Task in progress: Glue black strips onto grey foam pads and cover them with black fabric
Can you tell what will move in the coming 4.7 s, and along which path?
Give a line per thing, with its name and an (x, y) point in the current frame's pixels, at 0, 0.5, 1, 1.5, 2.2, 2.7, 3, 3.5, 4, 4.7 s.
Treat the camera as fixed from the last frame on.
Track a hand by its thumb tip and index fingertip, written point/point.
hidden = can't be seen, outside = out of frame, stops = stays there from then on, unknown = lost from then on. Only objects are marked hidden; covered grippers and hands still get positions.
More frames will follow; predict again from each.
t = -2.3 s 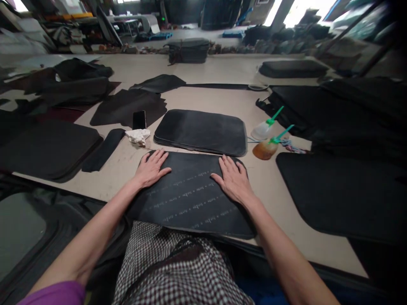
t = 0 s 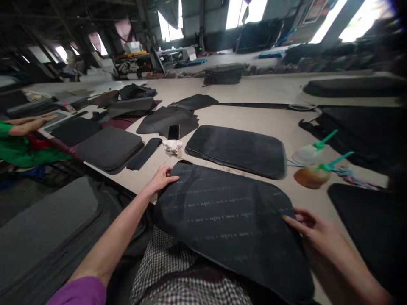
black fabric-covered pad with printed lettering: (226, 222) (225, 220) (225, 218) (222, 215) (219, 219) (236, 185) (227, 201) (231, 153) (232, 145) (235, 142)
left hand: (180, 178)/(176, 173) (177, 178)/(175, 173) (187, 172)/(187, 161) (190, 173)/(188, 165) (177, 190)/(174, 185) (164, 183)/(160, 169) (166, 194)/(162, 185) (193, 143)/(189, 140) (204, 131)/(197, 130) (135, 155)/(130, 147)

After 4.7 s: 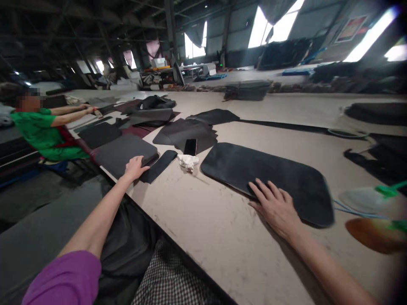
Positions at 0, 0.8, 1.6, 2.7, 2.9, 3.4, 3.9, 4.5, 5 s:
plain black rounded panel: (124, 152) (124, 152) (122, 152) (257, 291) (247, 264) (241, 251) stops
amber glue bottle with green nozzle: (376, 235) (376, 235) (376, 235) (376, 235) (376, 235) (376, 235) (395, 235) (225, 228) (198, 224)
left hand: (149, 166)/(144, 158) (143, 163)/(141, 160) (139, 163)/(134, 163) (181, 205)/(176, 198) (185, 206)/(182, 200) (232, 245)/(240, 224) (239, 252)/(242, 229) (241, 277)/(238, 239) (236, 265)/(232, 231)
right hand: (253, 201)/(251, 184) (249, 184)/(246, 175) (260, 264)/(255, 244) outside/(342, 303) (332, 295)/(337, 281) (365, 254)/(404, 254) (365, 229)/(406, 235) (221, 243)/(230, 217) (193, 230)/(202, 213)

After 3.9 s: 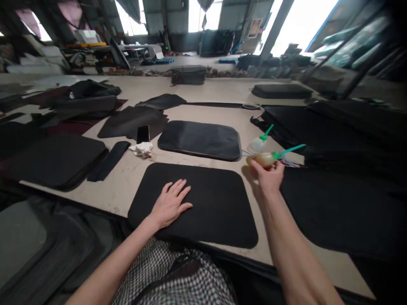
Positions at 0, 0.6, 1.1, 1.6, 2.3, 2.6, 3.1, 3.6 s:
amber glue bottle with green nozzle: (264, 159) (172, 191) (152, 197) (145, 198) (165, 164) (211, 168) (271, 185) (311, 239)
left hand: (190, 205)/(192, 189) (192, 220)/(190, 197) (190, 215)/(185, 193) (186, 213)/(185, 196) (189, 215)/(188, 195) (190, 215)/(189, 197) stops
right hand: (253, 161)/(268, 158) (169, 201)/(177, 180) (147, 202)/(155, 187) (143, 204)/(144, 189) (161, 167)/(165, 156) (206, 170)/(212, 160) (262, 185)/(272, 175) (304, 239)/(310, 223)

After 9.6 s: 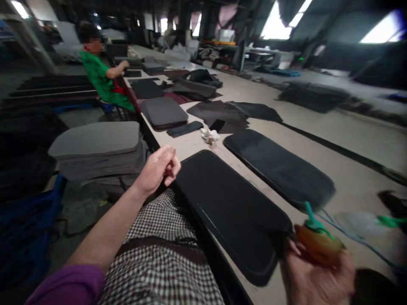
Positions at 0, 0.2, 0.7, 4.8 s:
amber glue bottle with green nozzle: (318, 243) (323, 249) (345, 258) (350, 248)
grey foam pad: (97, 138) (97, 138) (97, 138) (169, 198)
left hand: (176, 149)/(174, 162) (193, 155)/(191, 161) (217, 202)/(223, 195) (145, 174)/(147, 171)
right hand: (347, 253)/(327, 237) (351, 253)/(321, 234) (364, 269)/(368, 260) (185, 195)/(193, 187)

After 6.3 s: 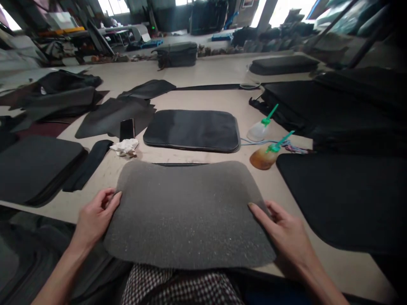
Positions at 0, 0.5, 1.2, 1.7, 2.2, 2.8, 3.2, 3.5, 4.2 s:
grey foam pad: (188, 216) (186, 235) (192, 208) (189, 243) (186, 217) (182, 209) (179, 210) stops
left hand: (120, 196)/(116, 193) (107, 209)/(101, 206) (104, 195)/(102, 185) (53, 214)/(57, 200) (106, 214)/(111, 201) (127, 210)/(125, 195) (123, 207)/(121, 188) (125, 211)/(124, 193) (128, 210)/(127, 193)

